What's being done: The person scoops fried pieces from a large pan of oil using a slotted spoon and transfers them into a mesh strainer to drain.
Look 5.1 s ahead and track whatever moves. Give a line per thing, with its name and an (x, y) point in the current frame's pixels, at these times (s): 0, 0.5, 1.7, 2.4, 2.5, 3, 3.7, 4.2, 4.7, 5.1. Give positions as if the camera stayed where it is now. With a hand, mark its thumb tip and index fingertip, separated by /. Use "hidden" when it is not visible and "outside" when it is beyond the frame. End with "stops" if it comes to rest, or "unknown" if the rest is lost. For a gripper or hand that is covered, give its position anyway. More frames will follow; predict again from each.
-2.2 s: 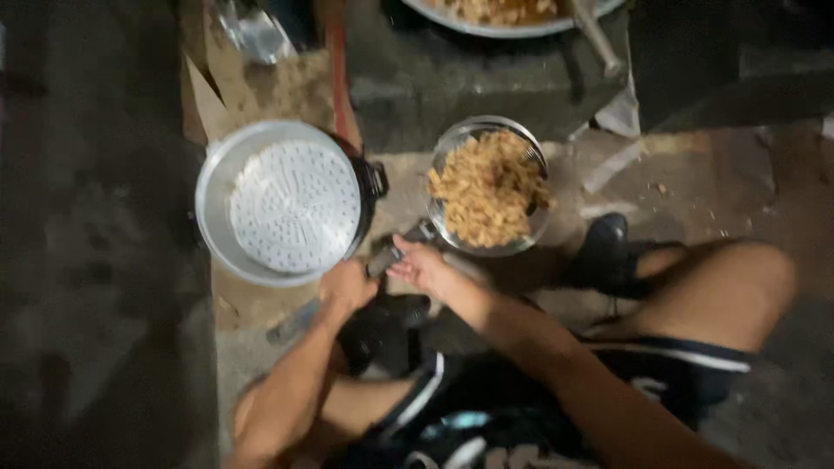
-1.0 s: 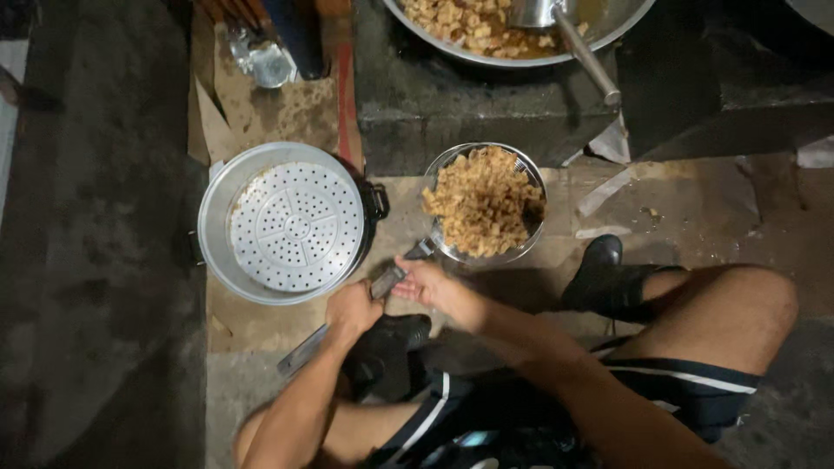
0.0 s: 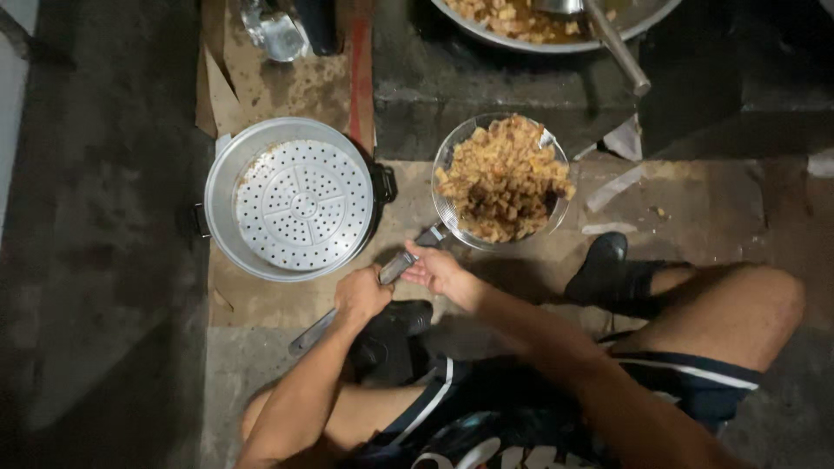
long-handled mesh strainer: (493, 189) (487, 193) (487, 197) (483, 190) (489, 184) (473, 177) (316, 161) (375, 145) (477, 196) (493, 196)
steel ladle: (597, 20) (597, 20) (597, 20) (597, 20) (597, 20) (597, 20) (597, 20) (597, 20) (597, 20) outside
batch of golden fried pieces: (503, 180) (501, 186) (500, 187) (496, 180) (506, 174) (488, 166) (313, 156) (289, 197) stops
left hand: (388, 286)/(380, 275) (385, 284)/(377, 274) (385, 281)/(377, 267) (385, 279)/(377, 268) (385, 276)/(376, 267) (373, 283)/(364, 274) (302, 290)/(294, 300) (307, 294)/(299, 287) (365, 252)/(360, 241) (372, 236)/(364, 235)
right hand: (408, 245)/(408, 253) (409, 242)/(407, 253) (410, 233)/(409, 243) (409, 231)/(407, 242) (412, 232)/(406, 244) (398, 234)/(397, 246) (293, 245)/(315, 246) (322, 235)/(321, 242) (511, 150)/(519, 130) (614, 64)/(627, 43)

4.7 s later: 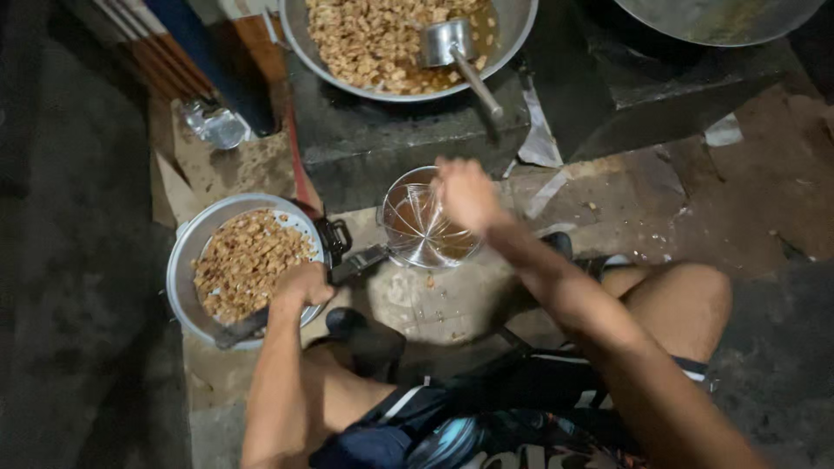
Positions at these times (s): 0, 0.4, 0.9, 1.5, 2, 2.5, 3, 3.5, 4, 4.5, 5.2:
steel ladle: (456, 55) (491, 46) outside (503, 5) outside (486, 13) (426, 51) (430, 44) (463, 39) (467, 147) (467, 201)
left hand: (324, 294)/(319, 284) (329, 278)/(323, 278) (337, 278)/(322, 279) (339, 293)/(325, 292) (337, 289)/(327, 282) (336, 287)/(320, 291) (337, 288)/(319, 290) (331, 279)/(320, 283) (326, 292)/(316, 295) (320, 293)/(307, 286) (328, 300)/(316, 283)
right hand: (437, 183)/(442, 164) (515, 99)/(523, 81) (546, 26)/outside (505, 74)/(513, 73) (556, 6)/outside (506, 93)/(515, 87) (457, 101)/(456, 105) (473, 93)/(471, 95) (534, 127)/(523, 127) (532, 237)/(530, 242) (512, 297)/(515, 260)

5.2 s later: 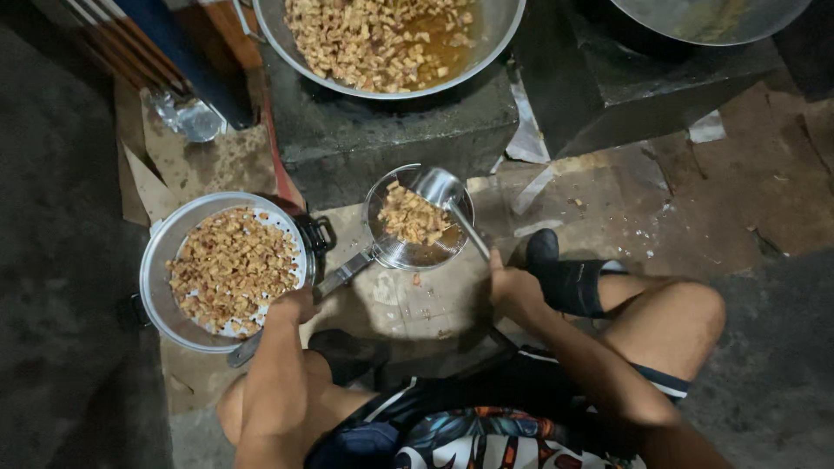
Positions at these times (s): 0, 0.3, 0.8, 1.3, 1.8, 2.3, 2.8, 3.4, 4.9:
steel ladle: (446, 198) (453, 185) (476, 128) outside (357, 42) outside (428, 33) (392, 55) (444, 204)
left hand: (322, 309)/(307, 293) (311, 315)/(301, 302) (293, 328)/(290, 325) (300, 336)/(298, 332) (299, 336)/(295, 329) (297, 330)/(293, 308) (304, 323)/(300, 319) (302, 321)/(297, 319) (299, 332)/(292, 329)
right hand: (500, 286)/(499, 250) (504, 278)/(507, 244) (564, 243)/(545, 240) (404, 40)/(392, 7) (467, 74)/(431, 47) (509, 34)/(521, 25) (460, 97)/(447, 57) (441, 87)/(441, 94) (495, 275)/(499, 271)

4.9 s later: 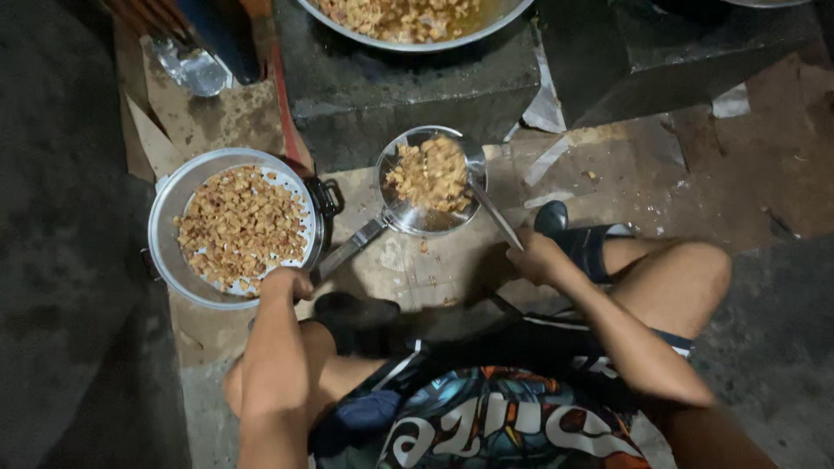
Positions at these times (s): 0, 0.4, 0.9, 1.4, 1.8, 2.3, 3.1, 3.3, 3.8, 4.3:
steel ladle: (464, 175) (465, 158) (472, 164) outside outside (417, 10) outside outside (477, 72) (477, 176)
left hand: (308, 298)/(301, 295) (307, 300)/(301, 296) (309, 302)/(304, 297) (312, 304)/(308, 298) (318, 297)/(314, 298) (319, 297)/(316, 298) (312, 296)/(309, 291) (312, 278)/(307, 268) (303, 298)/(299, 294) (305, 293)/(303, 293)
right hand: (513, 253)/(517, 248) (528, 258)/(532, 232) (542, 237)/(526, 238) (559, 60)/(566, 79) (503, 17)/(512, 15) (444, 72)/(444, 60) (458, 45)/(458, 47) (496, 61)/(501, 67) (578, 182)/(561, 175) (529, 253)/(523, 247)

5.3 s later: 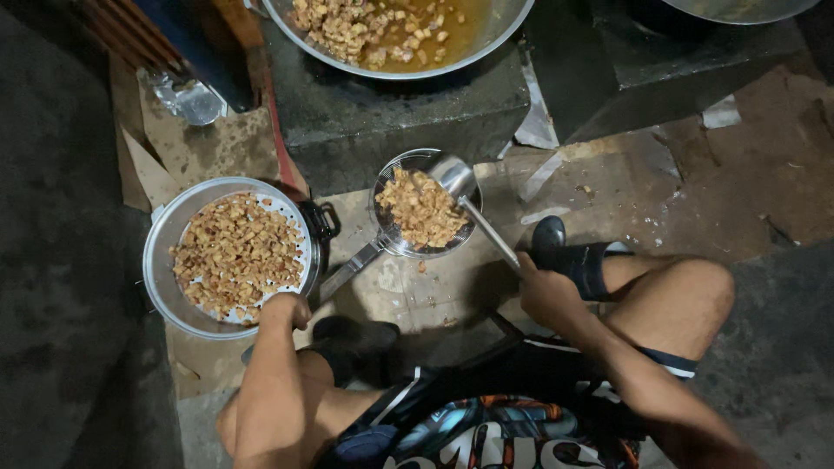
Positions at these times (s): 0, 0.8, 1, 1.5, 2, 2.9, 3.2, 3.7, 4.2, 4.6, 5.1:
steel ladle: (457, 188) (460, 189) (467, 184) outside (343, 16) outside (449, 32) (378, 39) (432, 25) (472, 82) (475, 182)
right hand: (529, 286)/(527, 257) (530, 287)/(523, 267) (567, 272)/(553, 268) (453, 56)/(446, 10) (454, 36)/(419, 13) (505, 47)/(510, 43) (515, 99)/(517, 98) (433, 72)/(435, 77) (503, 99)/(508, 96) (580, 191)/(570, 185) (534, 256)/(531, 251)

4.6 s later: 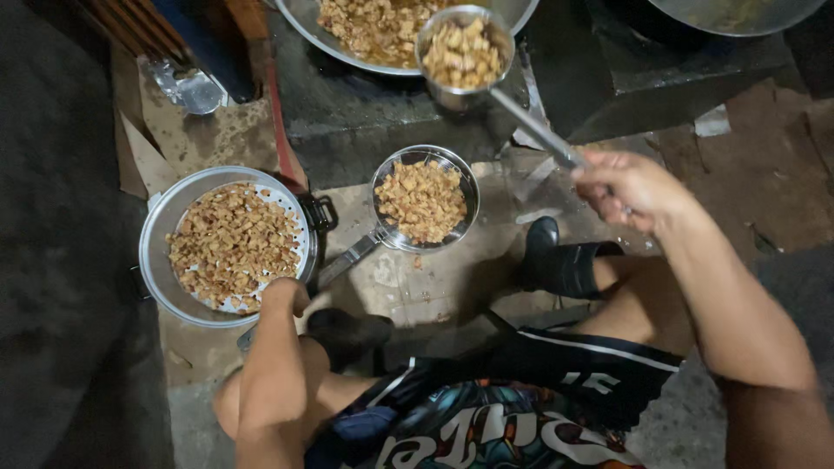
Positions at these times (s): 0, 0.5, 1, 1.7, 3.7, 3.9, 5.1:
steel ladle: (474, 69) (474, 171) (470, 152) (452, 174) hidden hidden (463, 2)
left hand: (298, 314)/(294, 313) (304, 313)/(299, 314) (304, 314)/(299, 317) (303, 310)/(300, 314) (315, 314)/(309, 308) (312, 306)/(301, 298) (336, 302)/(329, 295)
right hand: (577, 177)/(567, 172) (531, 244)/(527, 239) (531, 238)/(529, 213) (521, 266)/(518, 235) unknown

